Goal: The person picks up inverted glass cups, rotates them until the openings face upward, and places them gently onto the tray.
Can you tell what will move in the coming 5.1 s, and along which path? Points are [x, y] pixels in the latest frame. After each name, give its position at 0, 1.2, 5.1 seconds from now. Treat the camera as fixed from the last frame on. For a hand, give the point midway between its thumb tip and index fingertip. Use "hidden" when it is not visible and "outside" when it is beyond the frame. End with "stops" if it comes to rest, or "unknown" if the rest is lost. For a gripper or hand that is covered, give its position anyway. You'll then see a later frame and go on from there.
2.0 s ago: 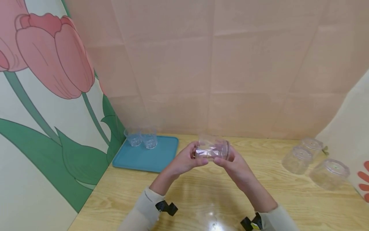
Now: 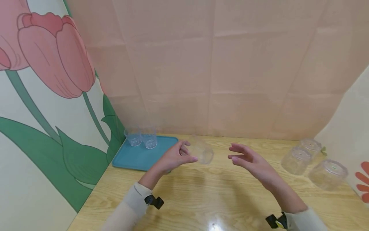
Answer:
clear glass cup: [199, 150] [171, 144] [168, 139]
left hand: [201, 151] [176, 142] [172, 140]
right hand: [238, 153] [268, 152] [305, 162]

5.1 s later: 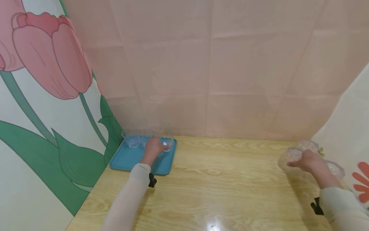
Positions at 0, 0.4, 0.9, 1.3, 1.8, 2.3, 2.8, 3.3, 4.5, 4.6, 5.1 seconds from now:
clear glass cup: [291, 160] [289, 158] [280, 149] [267, 150] [256, 149] [241, 151] [231, 151] [223, 151] [215, 154] stops
left hand: [170, 141] [166, 144] [178, 143] [185, 144] [193, 146] [202, 150] [209, 154] [213, 155] stops
right hand: [303, 162] [302, 155] [290, 154] [280, 154] [269, 155] [251, 155] [239, 154] [232, 154] [223, 158] stops

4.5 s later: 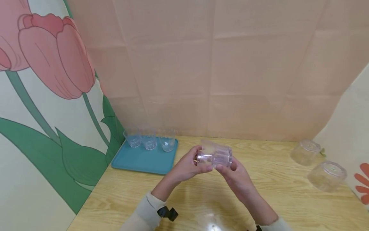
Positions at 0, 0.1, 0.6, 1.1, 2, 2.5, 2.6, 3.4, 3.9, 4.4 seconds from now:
clear glass cup: [215, 155] [214, 155] [213, 155] [212, 155] [198, 154] [188, 154] [186, 154] [175, 156] [165, 158] [155, 157]
left hand: [215, 155] [215, 155] [214, 156] [213, 156] [200, 155] [192, 153] [190, 153] [180, 155] [170, 156] [161, 156]
right hand: [224, 159] [224, 159] [223, 160] [223, 160] [238, 162] [250, 161] [252, 161] [274, 163] [287, 165] [301, 165]

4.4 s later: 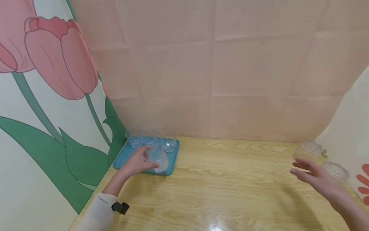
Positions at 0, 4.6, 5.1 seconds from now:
clear glass cup: [157, 157] [124, 154] [124, 154]
clear glass cup: [332, 174] hidden [312, 158]
left hand: [163, 156] [132, 145] [144, 140]

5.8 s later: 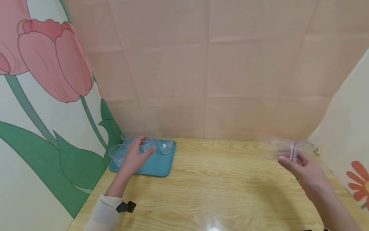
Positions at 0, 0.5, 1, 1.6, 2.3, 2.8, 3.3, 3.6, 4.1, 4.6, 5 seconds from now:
clear glass cup: [280, 150] [264, 150] [247, 151] [232, 150] [221, 151] [215, 152] [213, 152] [212, 153] [210, 154] [203, 153] [191, 153]
left hand: [158, 142] [170, 145] [184, 149] [198, 151] [208, 151] [212, 153] [212, 154] [211, 154] [209, 154] [203, 152] [194, 152]
right hand: [289, 155] [271, 157] [255, 156] [240, 155] [230, 154] [224, 156] [221, 156] [221, 157] [220, 159] [227, 156] [232, 155]

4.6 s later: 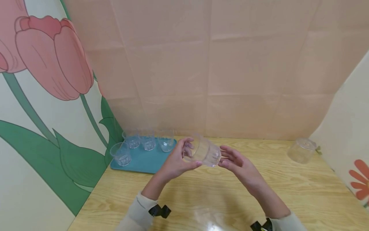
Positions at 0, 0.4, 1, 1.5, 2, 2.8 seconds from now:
clear glass cup: [205, 151] [192, 152] [176, 154] [167, 154] [158, 155] [148, 155]
left hand: [205, 151] [196, 151] [181, 152] [172, 153] [163, 154] [152, 154]
right hand: [228, 155] [234, 154] [244, 157] [253, 157] [265, 156] [286, 153]

